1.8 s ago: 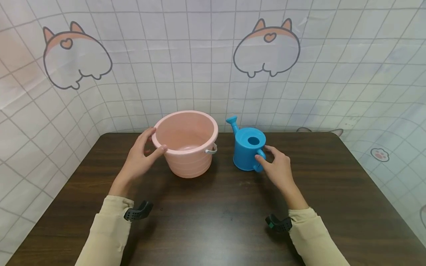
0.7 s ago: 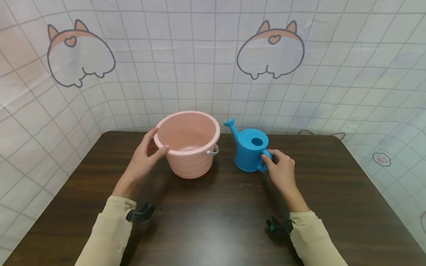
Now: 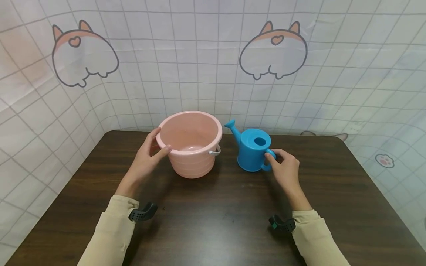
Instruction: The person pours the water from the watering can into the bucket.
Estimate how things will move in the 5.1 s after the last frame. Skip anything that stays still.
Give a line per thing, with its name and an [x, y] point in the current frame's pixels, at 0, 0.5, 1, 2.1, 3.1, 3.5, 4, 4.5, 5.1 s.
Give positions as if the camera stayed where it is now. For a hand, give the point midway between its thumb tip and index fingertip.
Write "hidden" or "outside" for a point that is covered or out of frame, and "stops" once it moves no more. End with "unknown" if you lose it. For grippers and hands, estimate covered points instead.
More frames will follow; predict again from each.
blue watering can: [253, 150] [253, 149] [254, 149] [257, 150] [260, 146] [261, 144] [262, 143] [263, 142] [264, 141]
right hand: [265, 151] [266, 150] [265, 150] [269, 150] [276, 144] [278, 142] [279, 140] [281, 139] [283, 137]

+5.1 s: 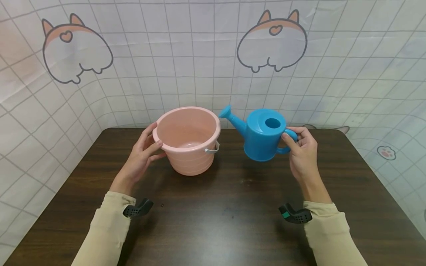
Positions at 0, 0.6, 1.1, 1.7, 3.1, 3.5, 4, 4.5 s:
blue watering can: [263, 135] [259, 136] [255, 138] [253, 137] [248, 133] stops
right hand: [282, 131] [279, 131] [275, 132] [272, 131] [266, 125] [265, 124] stops

